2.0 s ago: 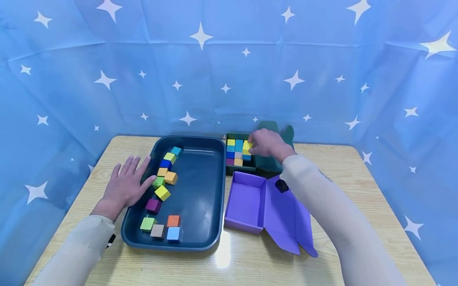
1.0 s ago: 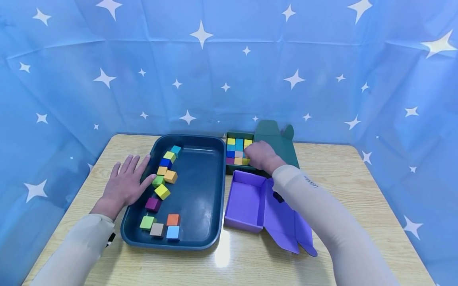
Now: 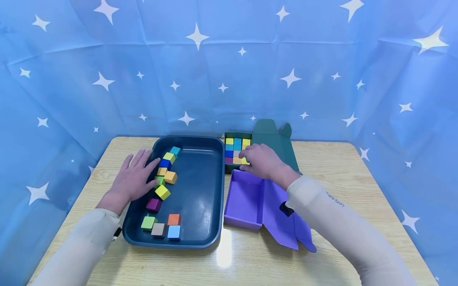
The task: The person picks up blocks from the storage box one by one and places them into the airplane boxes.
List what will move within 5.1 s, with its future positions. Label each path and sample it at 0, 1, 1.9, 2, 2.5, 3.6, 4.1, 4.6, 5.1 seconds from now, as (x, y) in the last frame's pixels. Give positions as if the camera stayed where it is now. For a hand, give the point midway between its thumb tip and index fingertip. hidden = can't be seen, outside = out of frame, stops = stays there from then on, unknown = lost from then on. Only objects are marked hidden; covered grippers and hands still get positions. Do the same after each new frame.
light orange block: (170, 178) (170, 178) (177, 172) (179, 171) (195, 166) (243, 181) hidden hidden hidden
left hand: (163, 170) (176, 177) (181, 173) (182, 172) (200, 168) (250, 181) (253, 186) (253, 187) (250, 179)
right hand: (245, 164) (228, 189) (259, 193) (263, 196) (261, 198) (267, 200) (267, 200) unknown

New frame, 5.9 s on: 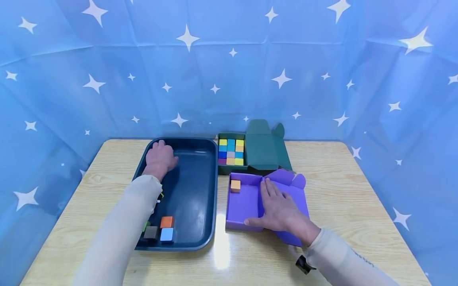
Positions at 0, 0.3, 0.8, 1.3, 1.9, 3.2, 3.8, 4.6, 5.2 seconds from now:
teal block: hidden hidden (172, 152) (181, 148) (225, 166) (246, 188) stops
left hand: (178, 157) (176, 156) (173, 155) (183, 151) (229, 167) (252, 186) (223, 157) (167, 161) (172, 159)

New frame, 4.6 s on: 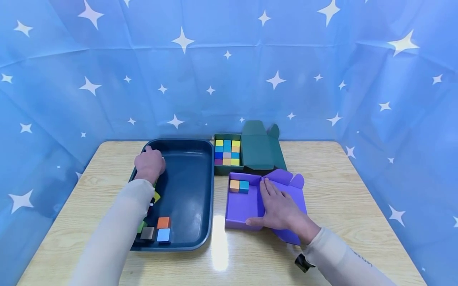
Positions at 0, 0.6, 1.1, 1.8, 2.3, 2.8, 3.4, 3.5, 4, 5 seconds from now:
pale yellow block: (164, 159) (167, 157) (197, 154) (247, 180) (254, 185) (253, 188) stops
left hand: (163, 162) (168, 160) (203, 156) (254, 182) (260, 185) (259, 188) (253, 186) (246, 181) (176, 158) (157, 165)

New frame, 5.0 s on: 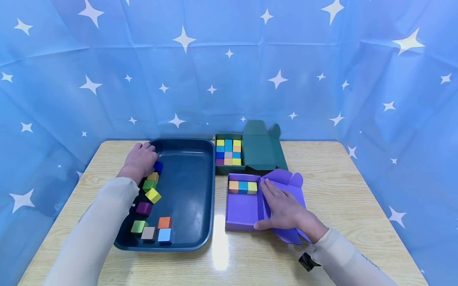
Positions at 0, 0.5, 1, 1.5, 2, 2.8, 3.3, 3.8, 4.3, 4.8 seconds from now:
dark blue block: (158, 167) (161, 161) (190, 160) (221, 174) (234, 193) stops
left hand: (158, 165) (165, 161) (195, 157) (227, 172) (241, 192) (242, 191) (234, 178) (173, 164) (156, 172) (156, 174)

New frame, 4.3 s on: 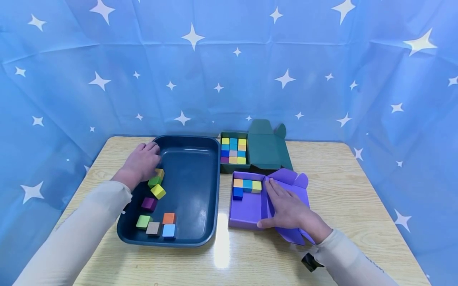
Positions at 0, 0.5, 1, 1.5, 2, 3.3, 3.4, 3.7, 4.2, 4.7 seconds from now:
light orange block: (159, 173) (159, 173) (159, 171) (182, 163) (222, 169) (248, 193) stops
left hand: (162, 169) (161, 171) (162, 171) (185, 164) (226, 170) (255, 192) (255, 192) (254, 188) (212, 169) (164, 177)

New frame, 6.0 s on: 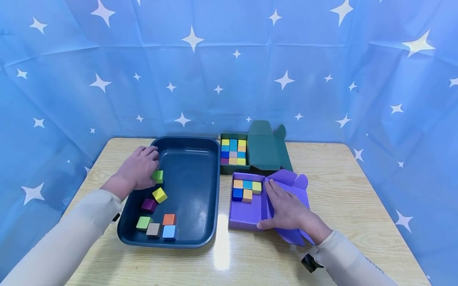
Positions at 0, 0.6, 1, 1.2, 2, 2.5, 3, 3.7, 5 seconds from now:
green block: (157, 176) (189, 168) (216, 168) (228, 170) (257, 191) (258, 193) stops
left hand: (159, 177) (192, 169) (220, 167) (232, 171) (263, 190) (263, 193) (264, 193) (215, 171) (164, 196)

